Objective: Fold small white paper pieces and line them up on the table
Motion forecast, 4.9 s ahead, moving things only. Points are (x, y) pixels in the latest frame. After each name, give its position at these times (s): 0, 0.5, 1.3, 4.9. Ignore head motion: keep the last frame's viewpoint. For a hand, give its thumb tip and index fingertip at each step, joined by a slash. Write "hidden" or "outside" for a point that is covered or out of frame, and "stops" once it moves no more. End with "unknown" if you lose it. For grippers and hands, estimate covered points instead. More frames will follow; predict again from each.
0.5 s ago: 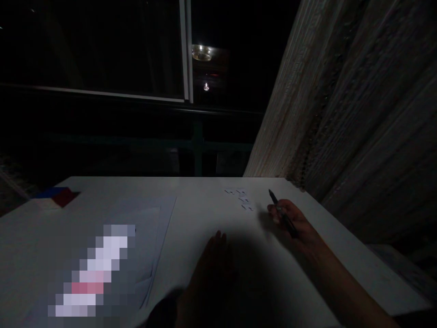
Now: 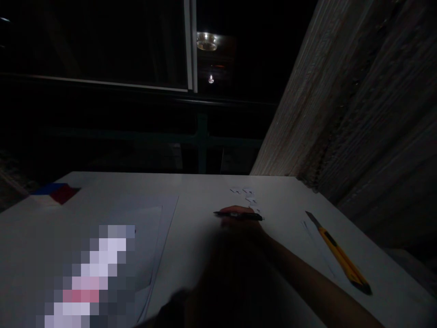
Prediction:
right hand: (224, 221)/(223, 215) (228, 217)/(228, 224) (225, 221)/(227, 229) (228, 221)/(234, 232)

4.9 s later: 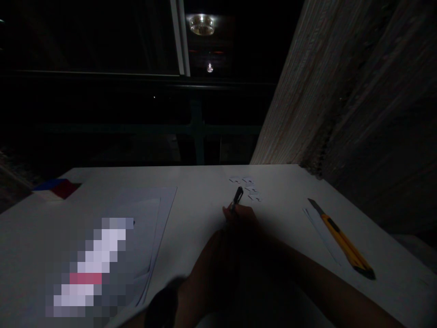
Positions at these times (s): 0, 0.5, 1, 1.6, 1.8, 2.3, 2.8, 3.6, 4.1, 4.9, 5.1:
black pen: (235, 201) (235, 201) (237, 201) (277, 217) (321, 233) (315, 218) (326, 235) stops
small folded white paper piece: hidden hidden hidden hidden hidden (227, 234) (228, 231) (228, 233) (227, 228) stops
right hand: (224, 210)/(230, 220) (224, 210)/(230, 221) (225, 209)/(231, 219) (266, 216)/(260, 205) (322, 224)/(306, 210) (320, 228)/(311, 222) (226, 233)/(236, 247) (227, 237)/(235, 249) (226, 235)/(235, 244) (228, 230)/(234, 244) (229, 226)/(235, 241)

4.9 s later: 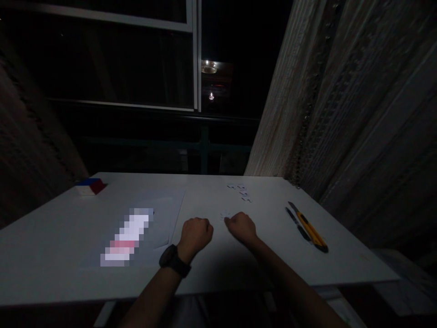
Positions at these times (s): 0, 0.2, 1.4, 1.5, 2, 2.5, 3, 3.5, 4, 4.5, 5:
small folded white paper piece: (224, 216) (223, 217) (227, 197) (229, 192) stops
white paper sheet: (152, 225) (152, 225) (152, 225) (152, 225) (152, 225) (152, 225) (152, 222) (160, 216) (216, 211) (234, 212) (235, 213)
left hand: (210, 225)/(206, 230) (210, 225)/(206, 230) (210, 226)/(206, 230) (210, 225)/(206, 230) (210, 227)/(207, 233) (181, 240)/(181, 242) (131, 250)/(105, 239) (129, 250)/(107, 242) (189, 201)/(179, 195) (209, 197)/(208, 203) (209, 203)/(208, 204)
right hand: (226, 217)/(231, 229) (227, 214)/(231, 227) (229, 200)/(232, 198) (230, 196)/(233, 193) (234, 195)/(235, 191) (172, 199)/(174, 197) (159, 215)/(165, 218) (178, 208)/(179, 213) (230, 203)/(233, 207) (247, 202)/(249, 206) (249, 210)/(242, 207)

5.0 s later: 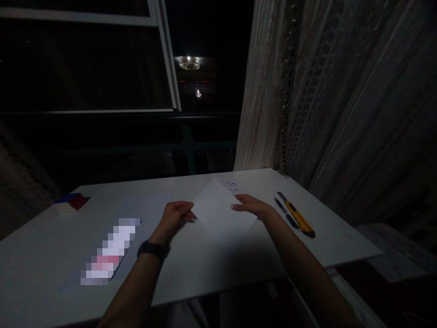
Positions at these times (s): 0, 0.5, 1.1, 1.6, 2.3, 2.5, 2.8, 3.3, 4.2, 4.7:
white paper sheet: (223, 211) (224, 214) (223, 221) (203, 213) (204, 214) (204, 214) (206, 216) (213, 216) (211, 202) (203, 203)
left hand: (195, 205)/(194, 206) (197, 209)/(198, 212) (193, 208)/(196, 202) (195, 203)/(189, 207) (199, 204)/(200, 196) (198, 204)/(198, 195) (199, 204)/(200, 197) (206, 209)/(207, 201) (201, 205)/(202, 196) (198, 204)/(196, 194)
right hand: (234, 207)/(229, 204) (238, 214)/(229, 208) (237, 211)/(230, 208) (218, 218)/(211, 210) (204, 205)/(208, 196) (205, 201)/(207, 195) (208, 205)/(207, 199) (214, 198)/(216, 190) (205, 185)/(208, 173) (195, 188)/(197, 175)

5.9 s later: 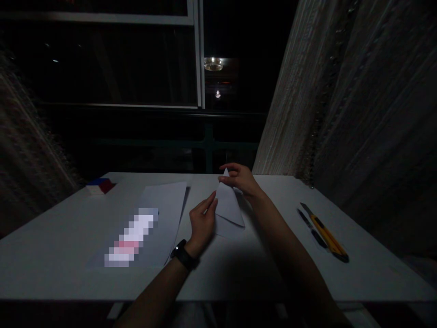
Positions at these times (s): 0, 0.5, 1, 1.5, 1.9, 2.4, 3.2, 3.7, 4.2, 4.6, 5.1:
white paper sheet: (228, 203) (228, 204) (224, 202) (222, 207) (219, 212) (217, 216) (222, 212) (221, 207) stops
left hand: (217, 203)/(216, 192) (217, 203)/(217, 192) (214, 202)/(214, 191) (210, 199)/(209, 190) (210, 192)/(210, 185) (215, 189)/(217, 182) (219, 190)/(220, 180) (215, 188)/(215, 178) stops
right hand: (220, 179)/(220, 169) (220, 179)/(220, 169) (218, 186)/(219, 173) (223, 200)/(228, 180) (222, 204)/(223, 186) (220, 207)/(221, 187) (219, 182)/(220, 180) (214, 177)/(215, 174) stops

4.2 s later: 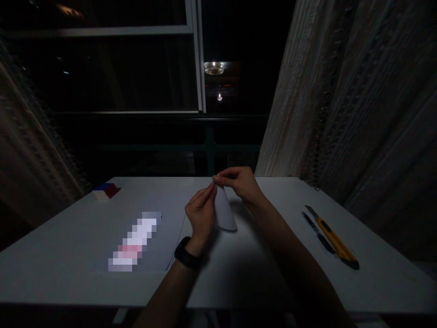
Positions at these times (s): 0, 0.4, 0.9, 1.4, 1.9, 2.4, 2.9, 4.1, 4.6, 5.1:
white paper sheet: (223, 210) (223, 210) (222, 210) (221, 211) (221, 211) (222, 212) (226, 214) (232, 221) (237, 225) (237, 223)
left hand: (217, 192)/(215, 183) (216, 193)/(214, 184) (215, 193)/(213, 184) (215, 194)/(214, 185) (215, 195)/(215, 186) (215, 193)/(215, 184) (217, 189)/(215, 181) (229, 200)/(226, 197) (233, 206)/(228, 215) (232, 211)/(229, 206)
right hand: (214, 179)/(216, 178) (213, 179)/(215, 178) (213, 179)/(214, 179) (212, 179)/(214, 178) (213, 177)/(216, 179) (213, 176)/(215, 177) (222, 183)/(222, 186) (230, 198)/(233, 205) (235, 207)/(239, 217) (236, 206)/(237, 214)

